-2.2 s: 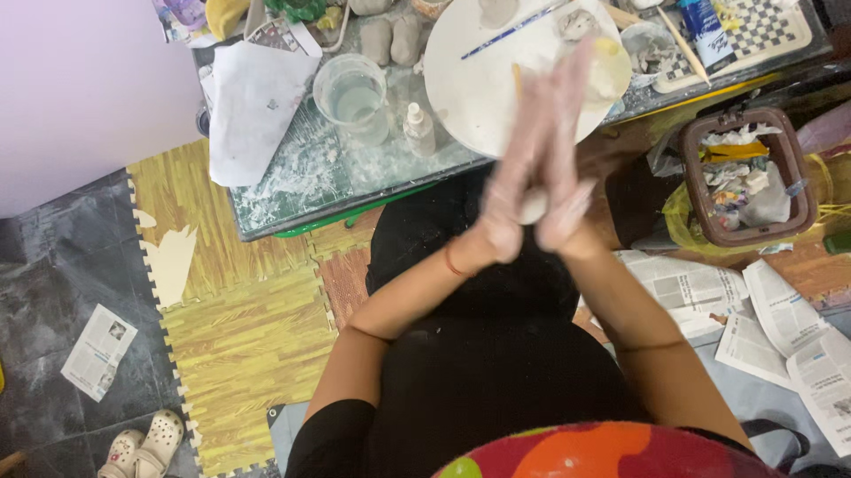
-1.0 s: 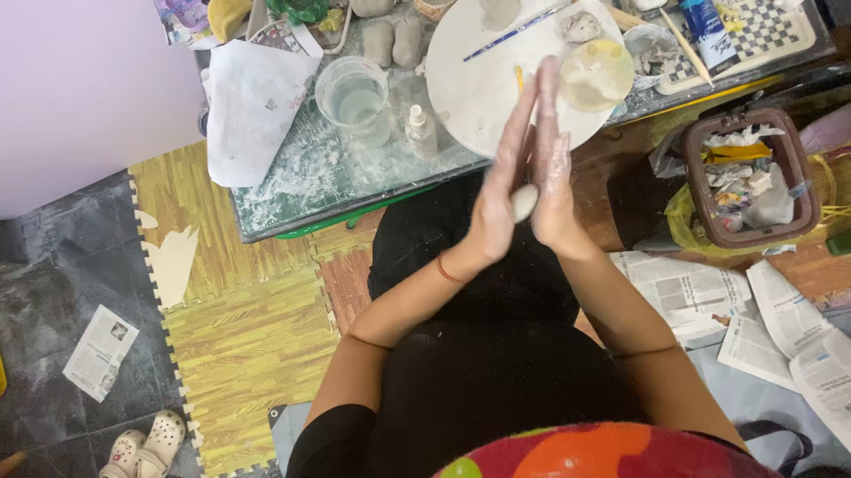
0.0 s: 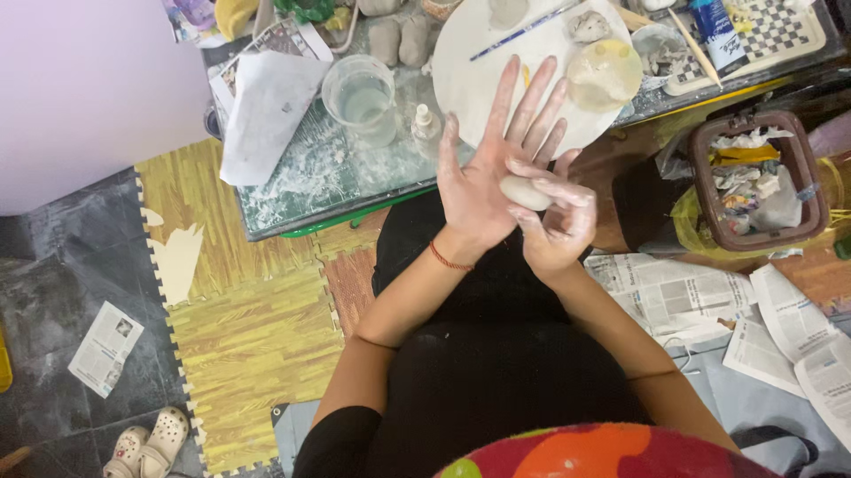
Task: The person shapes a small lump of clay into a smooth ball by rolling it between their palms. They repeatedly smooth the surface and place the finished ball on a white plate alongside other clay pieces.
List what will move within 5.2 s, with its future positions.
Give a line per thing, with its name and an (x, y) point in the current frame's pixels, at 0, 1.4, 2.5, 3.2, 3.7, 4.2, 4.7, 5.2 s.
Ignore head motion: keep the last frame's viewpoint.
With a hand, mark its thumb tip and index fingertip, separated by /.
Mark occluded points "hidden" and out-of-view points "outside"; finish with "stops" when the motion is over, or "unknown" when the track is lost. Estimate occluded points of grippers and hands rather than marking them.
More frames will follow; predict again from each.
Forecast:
smooth grey clay ball: (527, 193) (585, 209) (579, 196) (585, 199) (535, 219) (555, 215) (563, 213) (563, 212)
left hand: (446, 112)/(517, 57) (441, 108)/(498, 52) (500, 123)/(549, 69) (549, 201)/(586, 121) (567, 269)/(582, 208) (559, 242)/(578, 181) (563, 242)/(581, 189) (561, 242)/(575, 185)
right hand: (511, 206)/(543, 185) (542, 212)/(564, 192) (571, 190)/(588, 169) (639, 225)/(587, 180) (594, 231)/(588, 176) (563, 228)/(564, 199) (548, 235)/(550, 197) (543, 236)/(544, 204)

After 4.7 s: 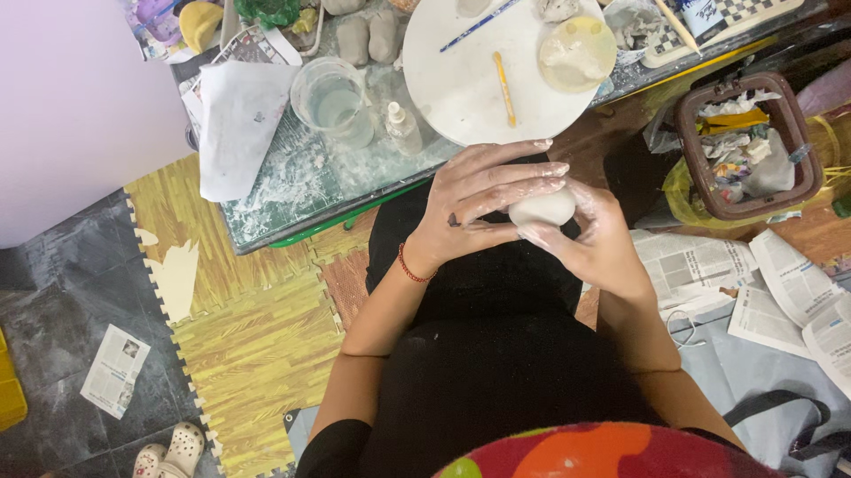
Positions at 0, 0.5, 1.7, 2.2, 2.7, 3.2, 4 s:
smooth grey clay ball: (543, 206) (542, 204) (518, 189) (484, 204) (480, 205) (496, 197) (467, 212)
left hand: (544, 235)/(557, 181) (542, 236)/(550, 178) (453, 138)/(539, 79) (446, 143)/(489, 63) (443, 150)/(478, 60) (455, 167)/(492, 86) (430, 160)/(456, 70)
right hand: (531, 228)/(531, 189) (525, 230)/(525, 197) (525, 198)/(534, 161) (511, 203)/(506, 115) (527, 202)/(540, 100) (536, 177)/(569, 79) (494, 224)/(527, 114)

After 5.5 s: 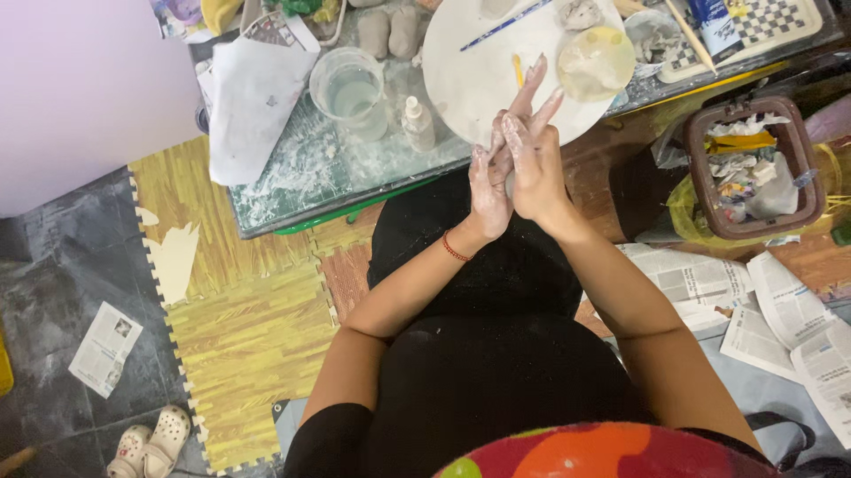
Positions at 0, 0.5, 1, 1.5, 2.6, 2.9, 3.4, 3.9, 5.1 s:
smooth grey clay ball: hidden (516, 158) hidden hidden (527, 116) (552, 108) (559, 53) (549, 60) (549, 74)
flat heart-shaped clay piece: (496, 5) (496, 5) (496, 5) (496, 5) (496, 5) (496, 5) (496, 5) (494, 14) (501, 63)
left hand: (473, 147)/(525, 87) (457, 95)/(524, 46) (507, 149)/(558, 120) (490, 142)/(537, 104) (458, 69)/(527, 25) (490, 54)/(496, 24) (498, 38)/(480, 0) (500, 44)/outside (499, 88)/(473, 54)
right hand: (512, 126)/(497, 153) (616, 123)/(591, 66) (531, 152)/(562, 68) (482, 164)/(510, 93) (499, 147)/(540, 90) (531, 129)/(550, 84) (541, 76)/(569, 35) (530, 84)/(558, 37) (552, 80)/(572, 56)

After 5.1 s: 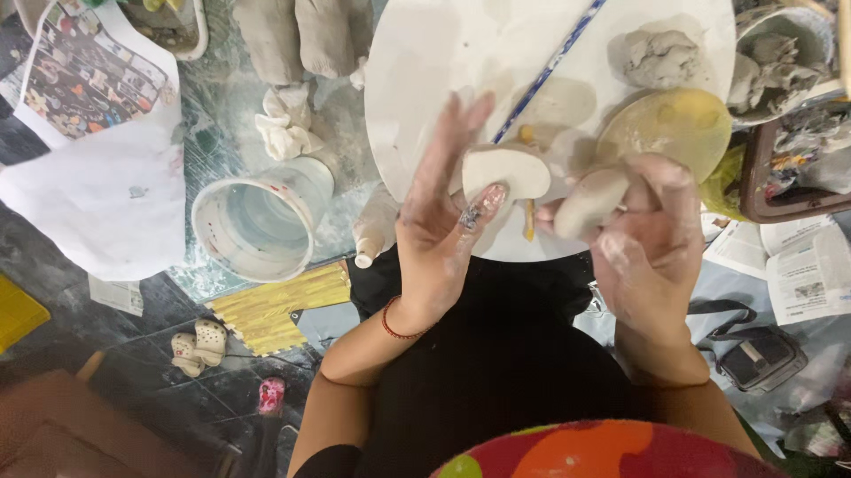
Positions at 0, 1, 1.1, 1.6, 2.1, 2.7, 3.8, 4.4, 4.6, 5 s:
smooth grey clay ball: (590, 203) (592, 160) (563, 134) (554, 225) (552, 225) (550, 229) (551, 229) (569, 256) (548, 226) (556, 224)
flat heart-shaped clay piece: (507, 173) (498, 230) (498, 227) (499, 215) (510, 221) (510, 224) (500, 220) (502, 221) stops
blue paintbrush: (551, 69) (551, 69) (533, 95) (514, 98) stops
yellow sculpting tool: (529, 206) (619, 93) (616, 167) stops
left hand: (501, 204)/(455, 124) (508, 261)/(475, 202) (513, 258)/(478, 203) (516, 246)/(488, 199) (504, 255)/(504, 196) (496, 261)/(506, 199) (501, 253)/(492, 198) (501, 254)/(499, 200) (501, 253)/(497, 200) (501, 258)/(502, 206)
right hand: (593, 237)/(642, 160) (570, 198)/(626, 124) (547, 176)/(599, 90) (537, 260)/(580, 192) (539, 265)/(571, 193) (541, 271)/(558, 207) (538, 283)/(573, 210) (545, 280)/(586, 212) (531, 288)/(573, 212) (530, 278)/(540, 224)

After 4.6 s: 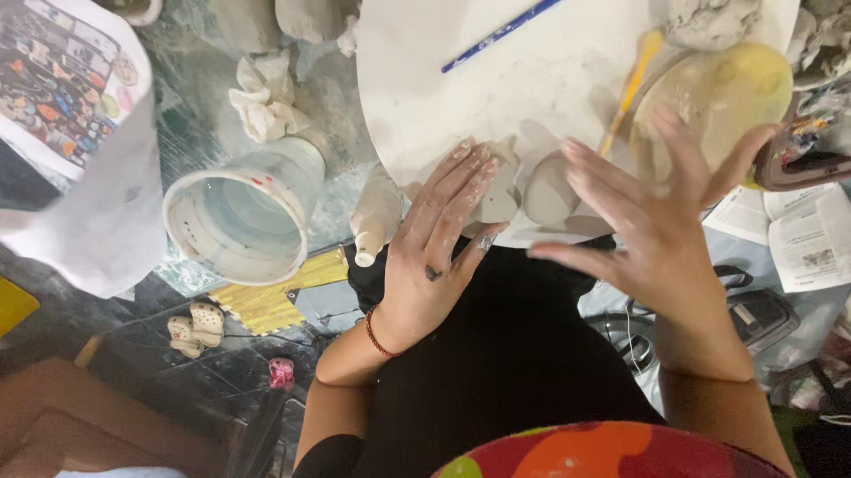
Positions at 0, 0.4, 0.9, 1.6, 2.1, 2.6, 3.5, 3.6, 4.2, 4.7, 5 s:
smooth grey clay ball: (551, 190) (560, 188) (554, 196) (572, 216) (575, 227) (556, 188) (554, 190) (554, 190) (554, 208) (551, 206) (545, 204)
left hand: (501, 223)/(492, 164) (502, 229)/(497, 170) (505, 229)/(503, 171) (504, 232)/(504, 173) (501, 232)/(500, 173) (499, 232)/(497, 175) (499, 232)/(495, 175) (500, 232)/(496, 177) (503, 238)/(500, 182) (501, 237)/(494, 177) (501, 237)/(494, 177)
right hand: (536, 260)/(578, 172) (535, 249)/(543, 190) (545, 238)/(555, 182) (579, 207)/(596, 144) (566, 259)/(577, 176) (535, 262)/(545, 208) (564, 283)/(554, 239) (563, 285)/(548, 243) (550, 250)/(568, 174) (553, 247)/(578, 167) (544, 242)/(566, 159)

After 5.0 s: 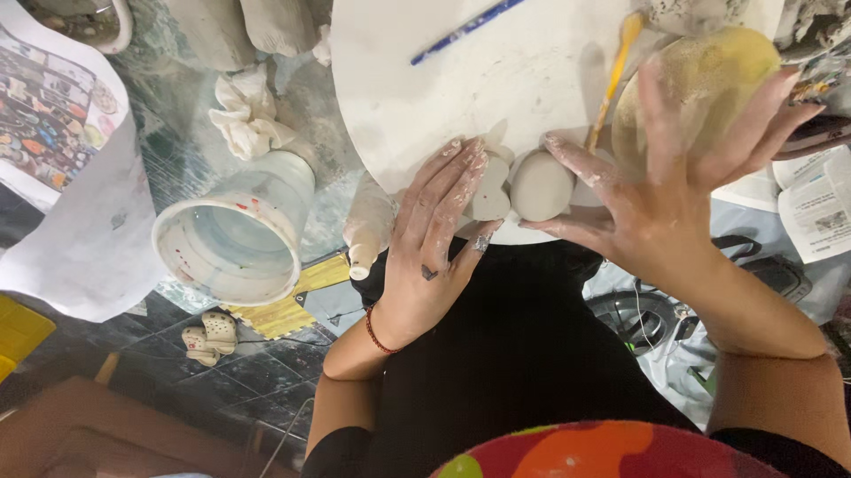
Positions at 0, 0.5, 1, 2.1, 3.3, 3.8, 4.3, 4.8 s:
flat heart-shaped clay piece: (489, 189) (492, 190) (481, 188) (473, 177) stops
left hand: (496, 225)/(482, 164) (499, 228)/(485, 167) (485, 223)/(477, 169) (466, 212)/(449, 153) (448, 213)/(443, 157) (447, 213)/(443, 160) (450, 214)/(443, 161) (454, 209)/(445, 156)
right hand: (544, 225)/(559, 137) (538, 240)/(585, 138) (544, 229)/(566, 150) (543, 232)/(556, 148) (541, 238)/(565, 165) (538, 227)/(567, 147) (531, 232)/(563, 136) (529, 230)/(565, 144)

